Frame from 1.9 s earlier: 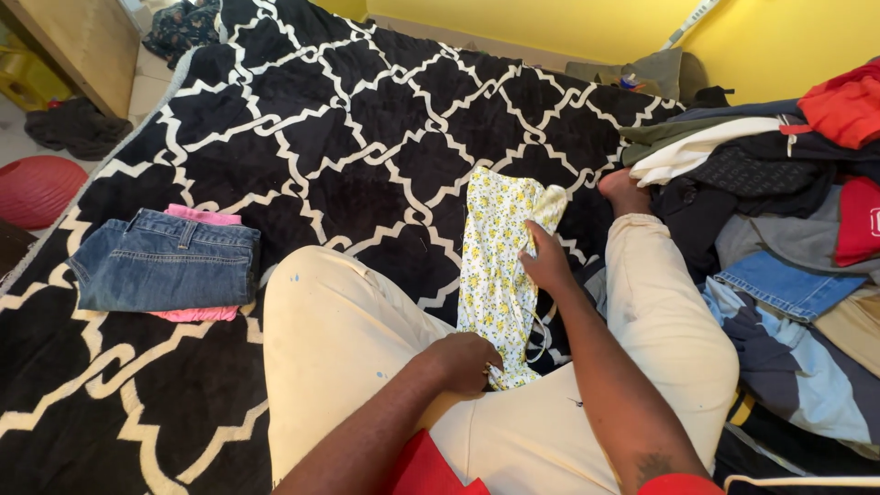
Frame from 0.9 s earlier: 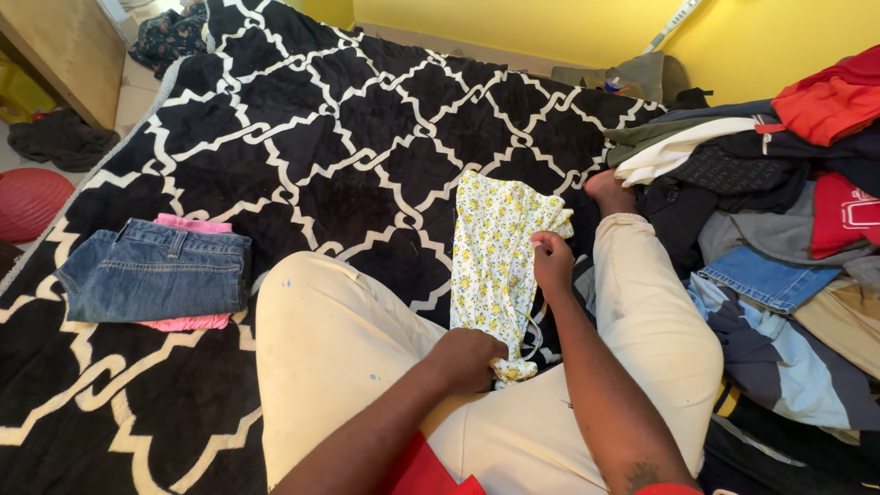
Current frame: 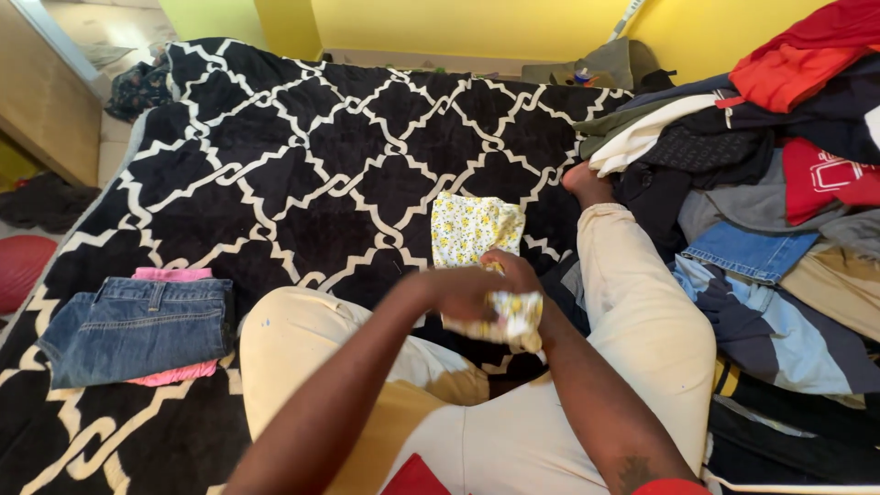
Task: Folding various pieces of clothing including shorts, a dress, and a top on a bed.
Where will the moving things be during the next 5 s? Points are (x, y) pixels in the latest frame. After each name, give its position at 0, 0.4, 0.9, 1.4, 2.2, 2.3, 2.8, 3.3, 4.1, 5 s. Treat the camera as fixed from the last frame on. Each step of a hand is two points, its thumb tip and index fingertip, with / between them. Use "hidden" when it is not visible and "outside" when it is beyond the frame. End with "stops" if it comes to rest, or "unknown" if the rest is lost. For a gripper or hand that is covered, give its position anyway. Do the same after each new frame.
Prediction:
white dress with yellow floral print: (481, 247) (492, 254) (481, 247) (478, 242) (473, 274) (472, 274) (470, 272) (471, 286) (475, 291) (163, 280)
left hand: (497, 313)/(526, 294) (500, 181)/(503, 167) (481, 258)/(458, 243) (456, 252)/(446, 228) (468, 262)/(438, 249) (470, 258)/(446, 251) (462, 248)/(451, 251) (457, 235)/(448, 249) (475, 264)/(469, 272) (131, 268)/(159, 258)
right hand: (493, 272)/(486, 258) (525, 240)/(514, 242) (498, 242)/(527, 239) (497, 246)/(529, 230) (479, 260)/(515, 252) (482, 260)/(508, 254) (481, 269)/(505, 264) (481, 251)/(503, 247) (486, 261)/(497, 258) (493, 254)/(481, 260)

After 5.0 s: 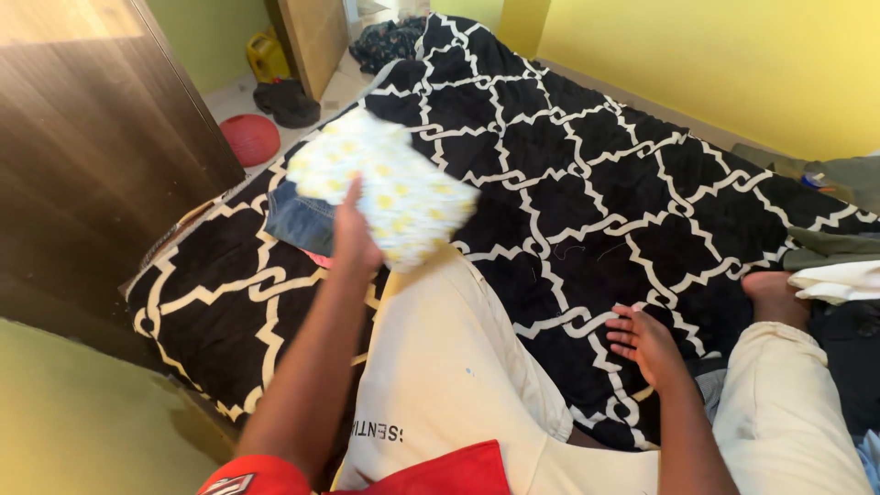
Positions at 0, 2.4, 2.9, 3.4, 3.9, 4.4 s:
white dress with yellow floral print: (385, 187) hidden (402, 224) stops
right hand: (635, 308)/(616, 307) (571, 352)/(582, 337) (580, 355)/(586, 340) (581, 358)/(587, 344) (838, 343)/(824, 334) outside

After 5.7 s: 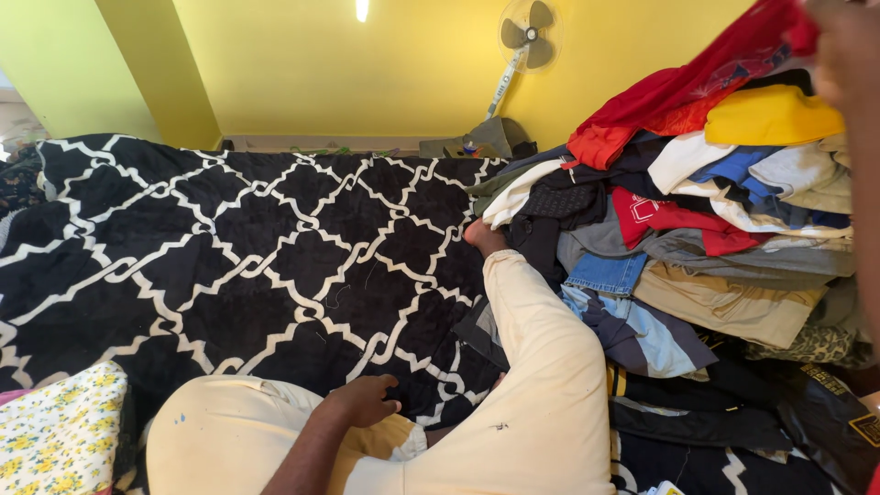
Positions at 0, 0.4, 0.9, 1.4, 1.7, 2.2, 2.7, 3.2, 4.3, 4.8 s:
red garment with white buttons: (736, 58) (622, 124) (416, 314) (411, 326) (411, 328) (395, 213) (424, 211) (390, 222) (373, 310) (371, 310)
left hand: (399, 404)/(394, 381) (414, 403)/(411, 382) (349, 319)/(402, 324) (357, 318)/(351, 298) (347, 317)/(337, 289) (299, 190)/(260, 147) (233, 118)/(219, 66) (279, 92)/(268, 73) (325, 358)/(322, 357) (329, 378)/(315, 368)
right hand: outside (635, 68)/(641, 46) (444, 242)/(449, 234) (468, 307)/(469, 309) (468, 318)/(468, 320) (549, 151)/(516, 136) (648, 98)/(596, 77) (512, 85)/(491, 77) (450, 371)/(447, 345) (450, 363)/(453, 345)

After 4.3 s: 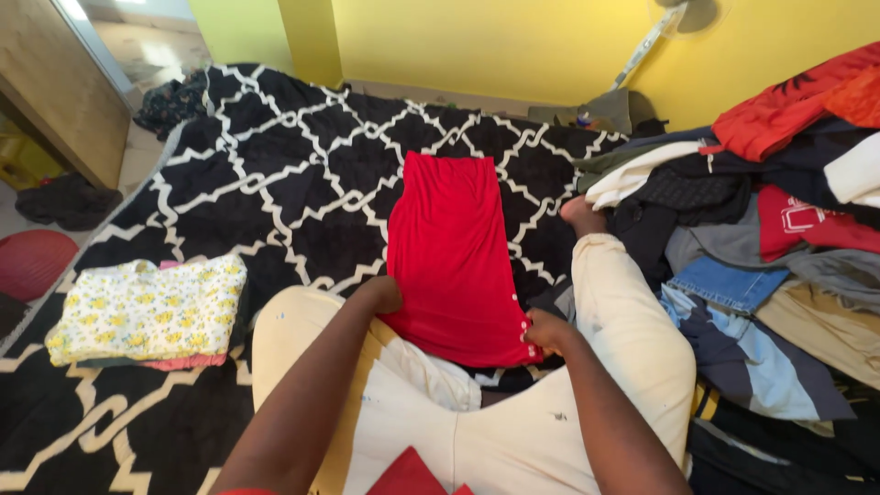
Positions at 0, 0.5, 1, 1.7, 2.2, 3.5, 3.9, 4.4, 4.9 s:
red garment with white buttons: (454, 264) (454, 263) (454, 259) (456, 261) (462, 272) (485, 158) (464, 243) stops
left hand: (401, 298)/(399, 297) (404, 315)/(393, 303) (399, 266)/(381, 250) (413, 237)/(406, 246) (410, 209)/(417, 207) (412, 131)/(413, 147) (398, 280)/(390, 286) (398, 274)/(399, 283) (399, 265)/(394, 273)
right hand: (517, 340)/(520, 315) (519, 332)/(526, 316) (506, 264)/(521, 254) (515, 243)/(511, 241) (521, 224)/(519, 225) (572, 157)/(577, 178) (519, 298)/(530, 299) (512, 282)/(516, 279) (523, 283)/(530, 281)

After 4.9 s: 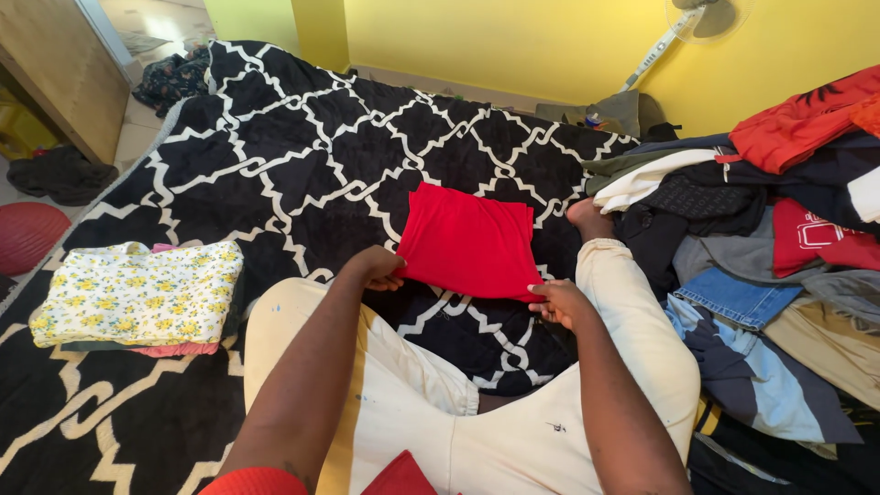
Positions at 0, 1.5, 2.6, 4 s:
red garment with white buttons: (469, 243) (464, 287) stops
left hand: (404, 264)/(398, 272) (390, 316)/(377, 311) (428, 233)/(419, 217) (420, 224)/(411, 224)
right hand: (529, 289)/(536, 287) (525, 352)/(529, 337) (513, 249)/(530, 231) (520, 233)/(524, 231)

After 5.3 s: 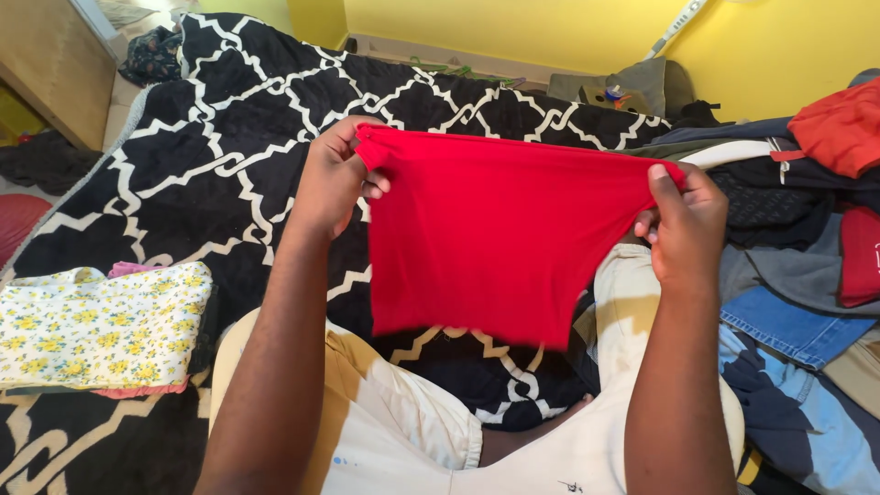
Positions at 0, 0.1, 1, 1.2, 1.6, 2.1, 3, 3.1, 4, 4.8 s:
red garment with white buttons: (492, 231) (487, 249) (462, 252) (463, 264) (474, 245) (472, 238) (485, 234) (487, 233) (442, 267) (453, 268)
left hand: (380, 149)/(388, 138) (376, 152)/(389, 137) (379, 284)/(381, 275) (375, 295)/(377, 285) (399, 211)/(404, 202) (406, 228)/(386, 224) (405, 212)/(405, 212) (409, 210)/(400, 213) (417, 283)/(411, 250) (445, 275)/(437, 250)
right hand: (655, 169)/(655, 180) (639, 175)/(639, 175) (531, 314)/(531, 308) (542, 321)/(537, 314) (562, 244)/(561, 235) (534, 252)/(554, 243) (560, 226)/(566, 227) (567, 224)/(574, 224) (460, 263)/(460, 232) (471, 300)/(465, 289)

